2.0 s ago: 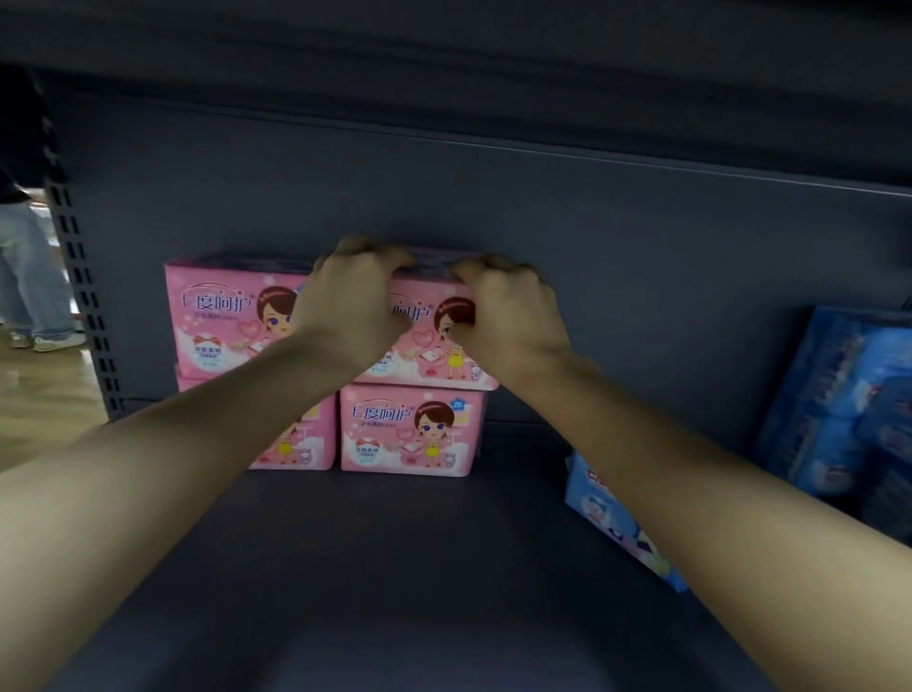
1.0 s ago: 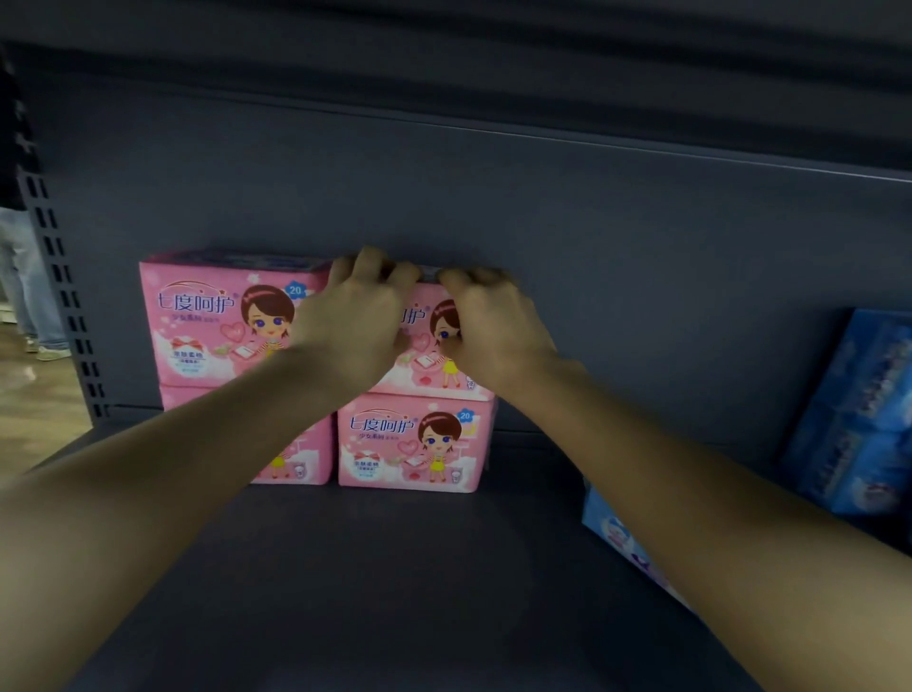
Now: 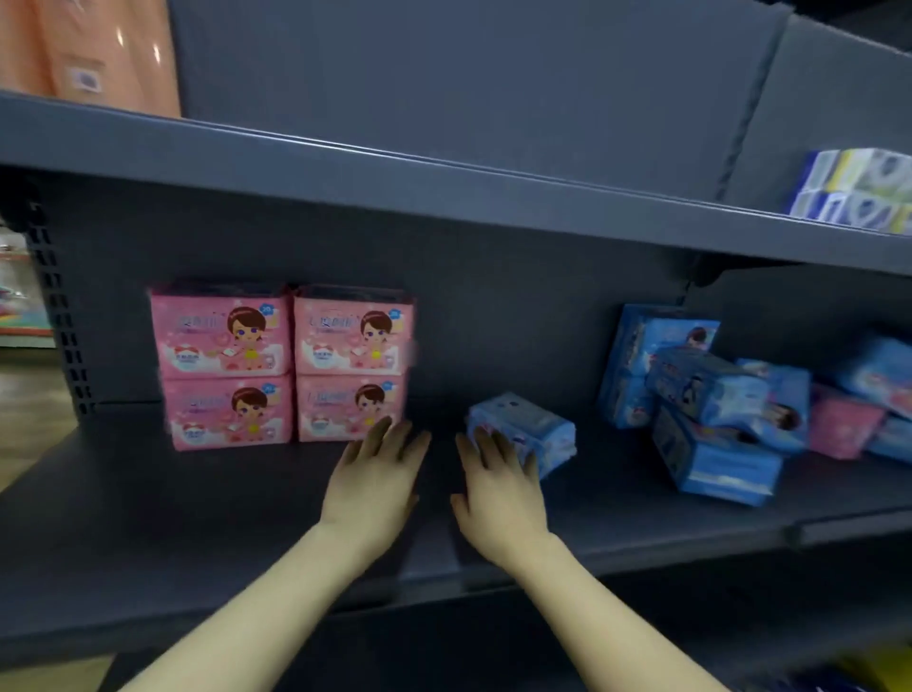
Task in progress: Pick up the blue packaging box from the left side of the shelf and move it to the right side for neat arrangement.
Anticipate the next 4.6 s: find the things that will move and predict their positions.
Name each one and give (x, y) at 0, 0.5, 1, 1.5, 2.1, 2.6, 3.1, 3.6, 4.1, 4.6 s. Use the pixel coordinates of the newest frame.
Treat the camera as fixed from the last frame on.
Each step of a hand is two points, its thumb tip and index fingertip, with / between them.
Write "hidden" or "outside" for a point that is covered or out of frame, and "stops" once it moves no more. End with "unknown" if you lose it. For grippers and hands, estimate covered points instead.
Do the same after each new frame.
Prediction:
blue sanitary pad pack: hidden (900, 375) (900, 375) (900, 375) (900, 375) (900, 375) (900, 375) (904, 370) (895, 380) outside
left hand: (392, 559)/(410, 468) (542, 664)/(559, 563) (808, 609)/(819, 539) outside outside (909, 465)/(902, 433) (867, 423)/(870, 388) (894, 389)/(902, 344) (903, 374)/(900, 325) outside
right hand: (450, 498)/(462, 426) (630, 606)/(639, 528) (865, 646)/(875, 573) outside outside outside (886, 434)/(884, 401) outside outside outside

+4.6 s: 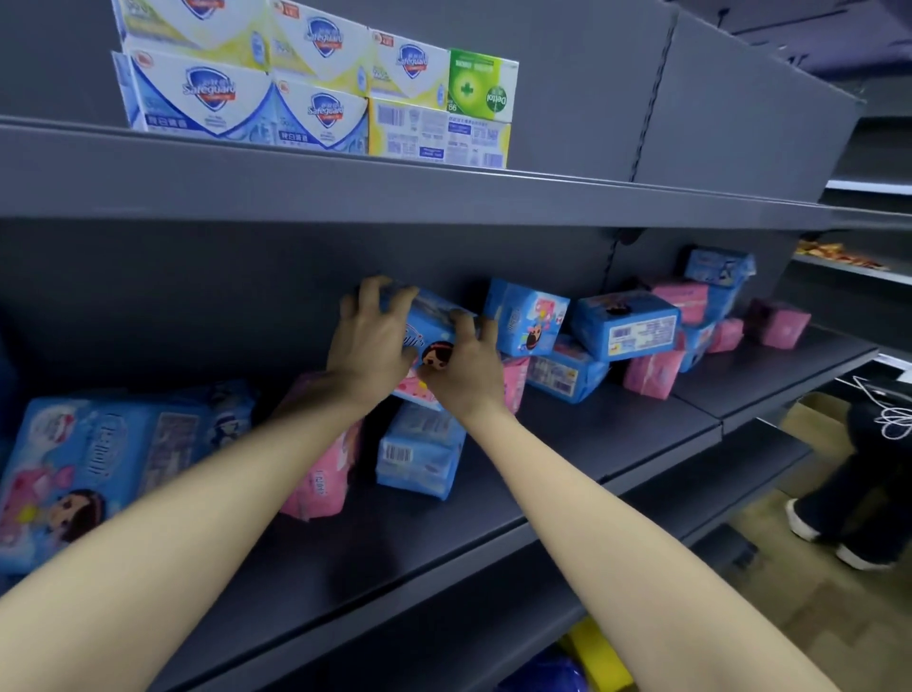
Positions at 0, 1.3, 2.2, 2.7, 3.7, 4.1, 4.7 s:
blue sanitary pad pack: (425, 350) (542, 423) (550, 428) stops
pink sanitary pad pack: (319, 457) (319, 457) (317, 447) (314, 440) (330, 439) (329, 430) (319, 440)
left hand: (410, 347)/(407, 282) (523, 429)/(516, 383) (310, 457)/(281, 393) (253, 465)/(247, 422) (277, 469)/(308, 430) (288, 456)/(268, 379) (251, 441)/(248, 407)
right hand: (421, 362)/(449, 314) (560, 428)/(567, 391) (340, 440)/(342, 384) (288, 473)/(302, 401) (287, 439)/(343, 390) (327, 417)/(380, 381) (353, 425)/(374, 366)

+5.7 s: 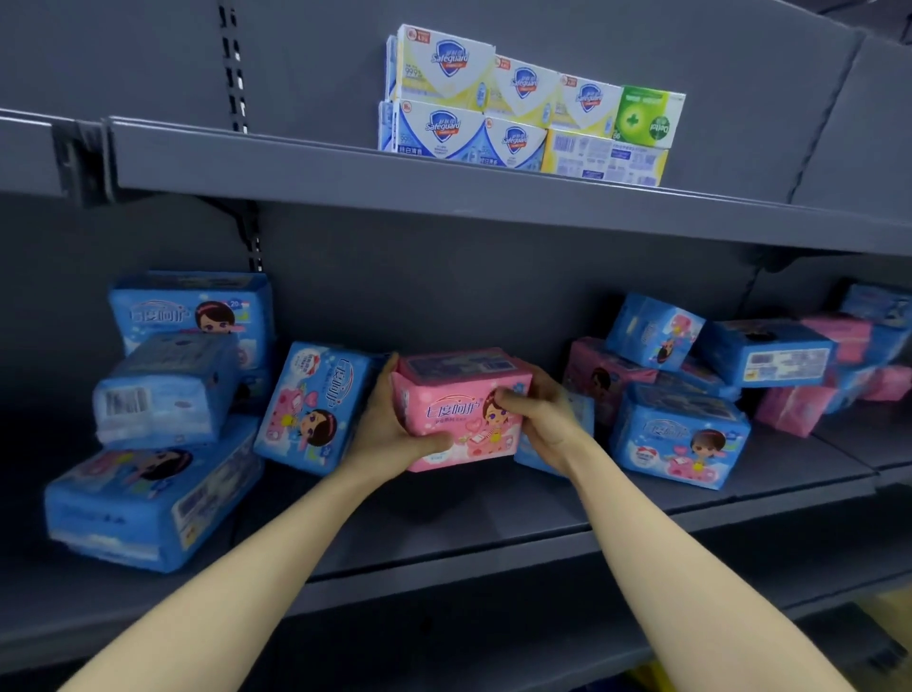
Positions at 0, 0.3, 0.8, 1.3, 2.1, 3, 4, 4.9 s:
pink sanitary pad pack: (460, 410) (462, 408) (409, 446) (231, 537) hidden hidden hidden outside
left hand: (452, 445)/(400, 356) (471, 441)/(411, 353) (428, 482)/(380, 404) (252, 609)/(178, 516) unknown
right hand: (490, 402)/(496, 369) (489, 430)/(511, 353) (450, 471)/(448, 398) (270, 591)/(246, 481) unknown

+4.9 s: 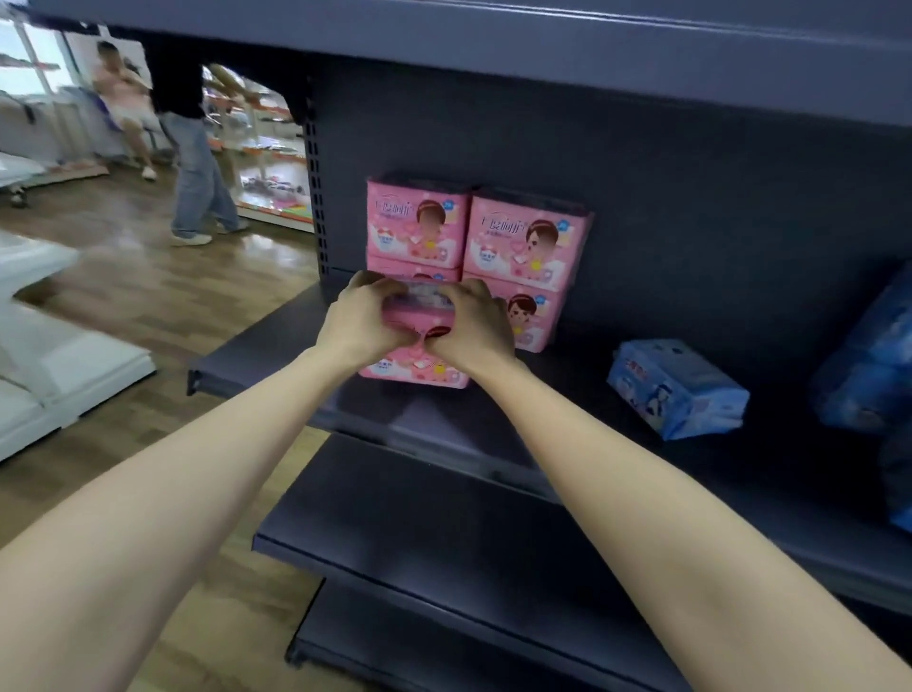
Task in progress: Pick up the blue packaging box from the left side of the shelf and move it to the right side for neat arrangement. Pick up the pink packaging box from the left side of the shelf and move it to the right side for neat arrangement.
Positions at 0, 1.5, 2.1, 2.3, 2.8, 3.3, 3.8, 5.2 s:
pink sanitary pad pack: (418, 334) (412, 319) (413, 316) (414, 316) (402, 311) (402, 311) hidden hidden
left hand: (415, 337)/(405, 284) (383, 334)/(386, 289) (388, 331)/(390, 288) (390, 320)/(391, 278) (443, 322)/(450, 276) (661, 440)/(673, 390) outside unknown
right hand: (429, 333)/(439, 280) (398, 316)/(412, 273) (402, 315)/(412, 277) (402, 316)/(412, 278) (451, 324)/(465, 281) (680, 449)/(710, 400) outside unknown

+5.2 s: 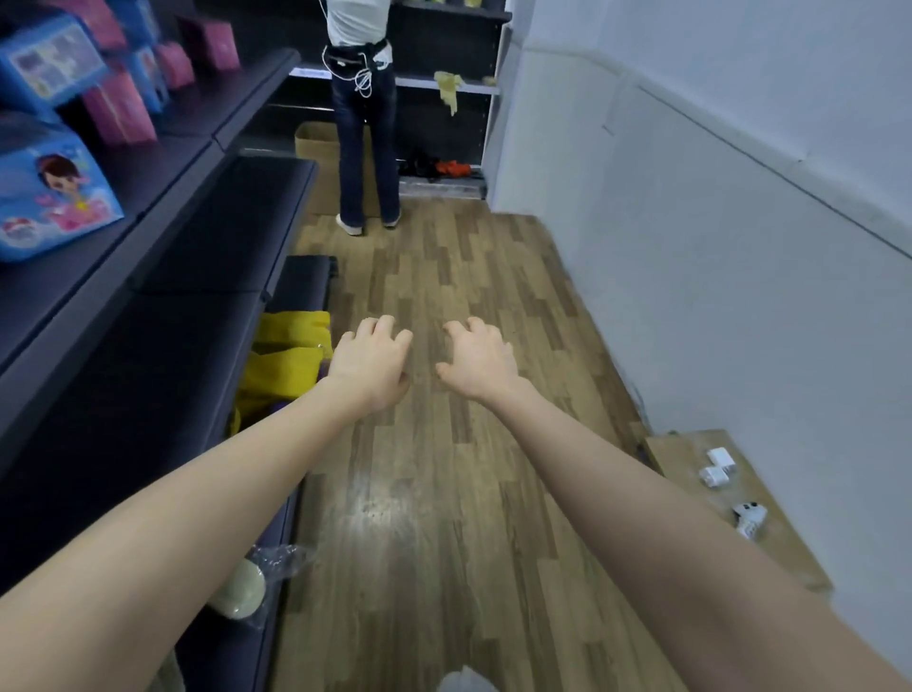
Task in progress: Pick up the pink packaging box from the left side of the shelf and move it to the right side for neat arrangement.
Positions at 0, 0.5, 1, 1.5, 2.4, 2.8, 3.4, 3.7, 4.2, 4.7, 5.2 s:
pink sanitary pad pack: (88, 20) (88, 20) (88, 20) (88, 20) (88, 20) (88, 20) (88, 20) (92, 8) (84, 14) (91, 8) outside
left hand: (404, 367)/(400, 333) (422, 303)/(417, 280) (424, 234)/(415, 218) (393, 209)/(384, 193) (279, 126)/(263, 109) (225, 99)/(202, 82) (153, 42)/(127, 18) (121, 19)/outside (116, 17)/outside (132, 32)/outside (150, 33)/outside
right hand: (441, 362)/(450, 327) (451, 296)/(459, 275) (446, 224)/(448, 212) (411, 202)/(410, 188) (290, 123)/(284, 108) (228, 99)/(219, 81) (163, 43)/(140, 24) (133, 28)/(109, 9) (139, 42)/(110, 26) (137, 28)/(128, 30) (130, 5)/(124, 17)

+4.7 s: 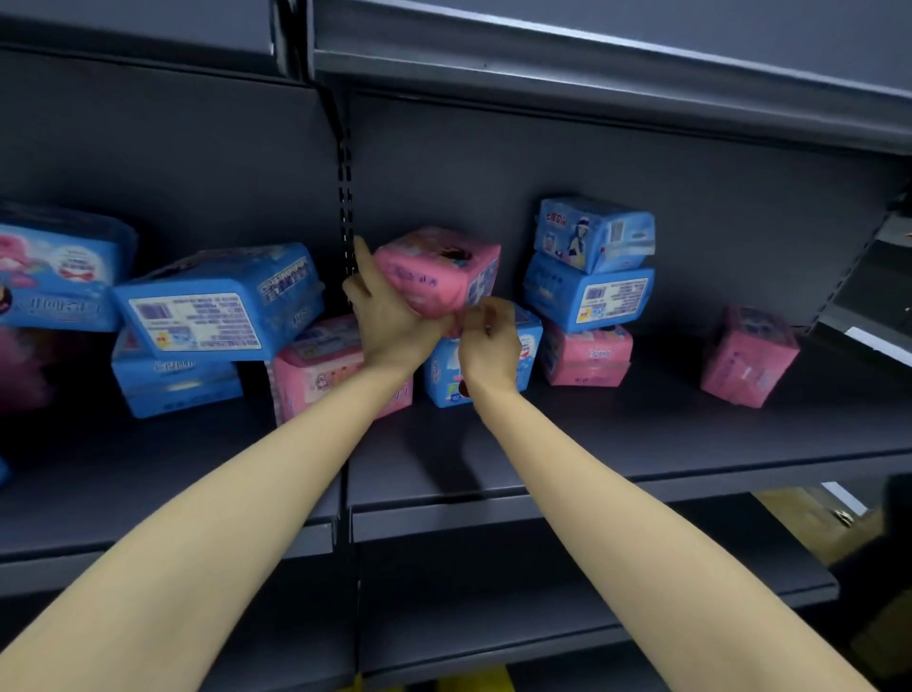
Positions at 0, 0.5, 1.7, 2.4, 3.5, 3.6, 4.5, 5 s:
pink sanitary pad pack: (436, 271) (433, 258) (491, 278) (463, 312) (318, 429) (284, 456) outside hidden
left hand: (456, 314)/(357, 239) (446, 328)/(341, 234) (447, 293)/(442, 287) (410, 301)/(374, 273) (269, 423)/(258, 332) (239, 450)/(233, 351) outside unknown
right hand: (474, 312)/(469, 308) (465, 285)/(457, 295) (495, 294)/(508, 294) (537, 325)/(478, 333) (336, 438)/(407, 357) (299, 476)/(363, 372) outside/(58, 623) unknown

